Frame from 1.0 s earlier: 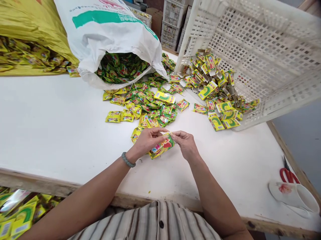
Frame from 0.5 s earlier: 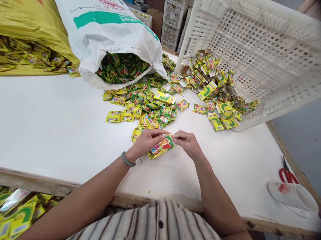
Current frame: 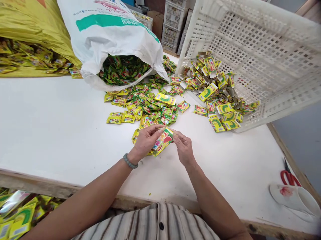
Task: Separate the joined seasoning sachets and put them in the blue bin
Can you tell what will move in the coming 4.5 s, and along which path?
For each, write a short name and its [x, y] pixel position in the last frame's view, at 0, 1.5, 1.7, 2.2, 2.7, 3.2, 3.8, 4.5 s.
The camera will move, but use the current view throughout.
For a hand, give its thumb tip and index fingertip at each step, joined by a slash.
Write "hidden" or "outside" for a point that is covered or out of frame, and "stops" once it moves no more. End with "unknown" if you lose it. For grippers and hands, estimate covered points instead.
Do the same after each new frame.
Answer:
yellow-green seasoning carton: [162, 141] [165, 143] [164, 142] [167, 144] [164, 145] [160, 147] [160, 149] [161, 150]
left hand: [166, 129]/[166, 127] [171, 137]/[168, 127] [169, 134]/[167, 127] [174, 141]/[175, 134] [172, 140]/[173, 131] [171, 147]/[172, 132] [171, 147]/[174, 141] [171, 140]/[175, 137]
right hand: [171, 137]/[167, 130] [179, 130]/[178, 135] [177, 132]/[174, 133] [177, 132]/[176, 138] [174, 134]/[171, 135] [173, 140]/[172, 140] [172, 147]/[171, 145] [172, 142]/[169, 137]

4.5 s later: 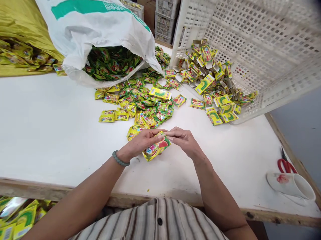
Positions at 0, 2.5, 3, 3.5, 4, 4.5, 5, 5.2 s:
yellow-green seasoning carton: [156, 147] [163, 144] [141, 145] hidden hidden hidden hidden hidden
yellow-green seasoning carton: hidden [185, 87] [193, 116] [167, 159] [149, 171] [106, 157] [108, 161] [102, 157]
left hand: [166, 137]/[170, 132] [168, 138]/[168, 138] [148, 135]/[146, 131] unknown
right hand: [167, 138]/[164, 133] [184, 94]/[189, 84] [187, 125]/[196, 116] [156, 173]/[171, 152] [144, 188]/[157, 163] [149, 176]/[149, 164] [137, 145]/[133, 138] [136, 150]/[136, 144]

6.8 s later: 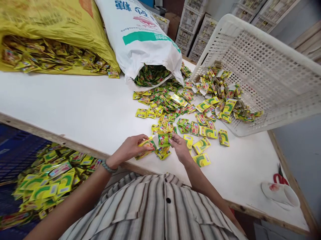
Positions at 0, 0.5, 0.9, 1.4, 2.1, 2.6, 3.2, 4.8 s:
yellow-green seasoning carton: [146, 147] [144, 151] [146, 151] [147, 154] [151, 153] [150, 154] [148, 155] hidden
green seasoning sachet: [165, 139] [155, 142] hidden hidden hidden hidden hidden hidden
yellow seasoning sachet: [161, 151] [161, 151] [166, 138] [158, 143] hidden hidden hidden hidden
left hand: [153, 147]/[149, 143] [151, 145]/[147, 143] [153, 145]/[150, 144] [154, 146]/[153, 143] [155, 143]/[155, 138] [156, 146]/[154, 139] [154, 144]/[151, 139] [128, 143]/[123, 129]
right hand: [169, 140]/[167, 139] [162, 141]/[166, 141] [166, 138]/[172, 140] [160, 143]/[166, 145] [158, 143]/[156, 146] [158, 146]/[156, 141] [157, 145]/[153, 143] [181, 146]/[184, 137]

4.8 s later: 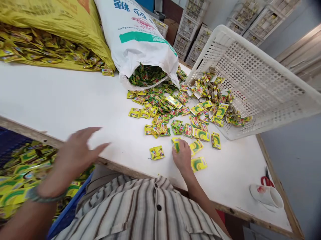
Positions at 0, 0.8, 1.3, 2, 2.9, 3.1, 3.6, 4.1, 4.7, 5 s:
yellow-green seasoning carton: [177, 144] [142, 144] [145, 148] [144, 148] [142, 152] [142, 152] [142, 154] stops
green seasoning sachet: hidden hidden hidden [167, 139] [156, 142] [157, 143] [156, 139] [154, 143] hidden hidden
left hand: [118, 142]/[114, 128] [143, 145]/[140, 141] [146, 147]/[144, 144] [145, 147]/[142, 145] [148, 150]/[149, 144] [150, 149]/[150, 142] [150, 150]/[151, 143] [149, 148]/[149, 142] stops
right hand: [174, 147]/[177, 138] [165, 129]/[166, 129] [165, 138]/[167, 139] [166, 137]/[168, 138] [154, 142]/[156, 140] [156, 140]/[158, 142] [158, 136]/[163, 140] [159, 141]/[159, 142] [154, 147]/[150, 148] [151, 147]/[148, 152]

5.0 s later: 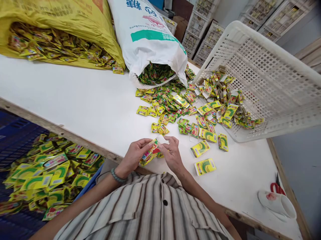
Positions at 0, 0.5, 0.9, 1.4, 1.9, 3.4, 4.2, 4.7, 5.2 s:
left hand: [156, 144]/[156, 142] [156, 142]/[154, 134] [157, 148]/[156, 137] [157, 149]/[155, 142] [153, 143]/[148, 138] [155, 148]/[153, 143] [155, 148]/[152, 143] [158, 149]/[154, 145] [155, 146]/[151, 143]
right hand: [158, 146]/[155, 150] [159, 146]/[161, 140] [160, 146]/[157, 149] [158, 148]/[156, 147] [158, 145]/[157, 148] [161, 153]/[159, 150] [160, 154]/[155, 152] [160, 154]/[159, 150] [162, 152]/[155, 148]

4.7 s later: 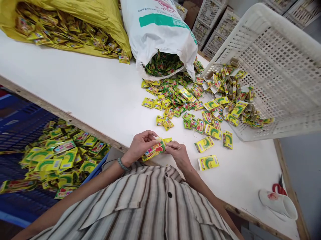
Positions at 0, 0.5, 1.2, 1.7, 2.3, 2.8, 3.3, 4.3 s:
yellow-green seasoning carton: [153, 150] [153, 148] [145, 147] hidden hidden hidden hidden hidden
yellow-green seasoning carton: [204, 144] [204, 144] [204, 144] [204, 144] [204, 144] [204, 144] [204, 144] [191, 139]
yellow seasoning sachet: hidden hidden [168, 123] [169, 122] [206, 133] [214, 132] [228, 134] [218, 134]
left hand: [162, 141]/[158, 137] [159, 138]/[155, 135] [154, 136]/[149, 132] [126, 126]/[121, 126] [171, 131]/[168, 129] [189, 126]/[185, 125] [208, 136]/[202, 131] [198, 140]/[194, 137]
right hand: [164, 147]/[163, 143] [166, 145]/[159, 140] [154, 145]/[152, 136] [165, 124]/[169, 119] [201, 131]/[201, 131] [208, 130]/[207, 129] [221, 132]/[219, 133] [208, 132]/[206, 132]

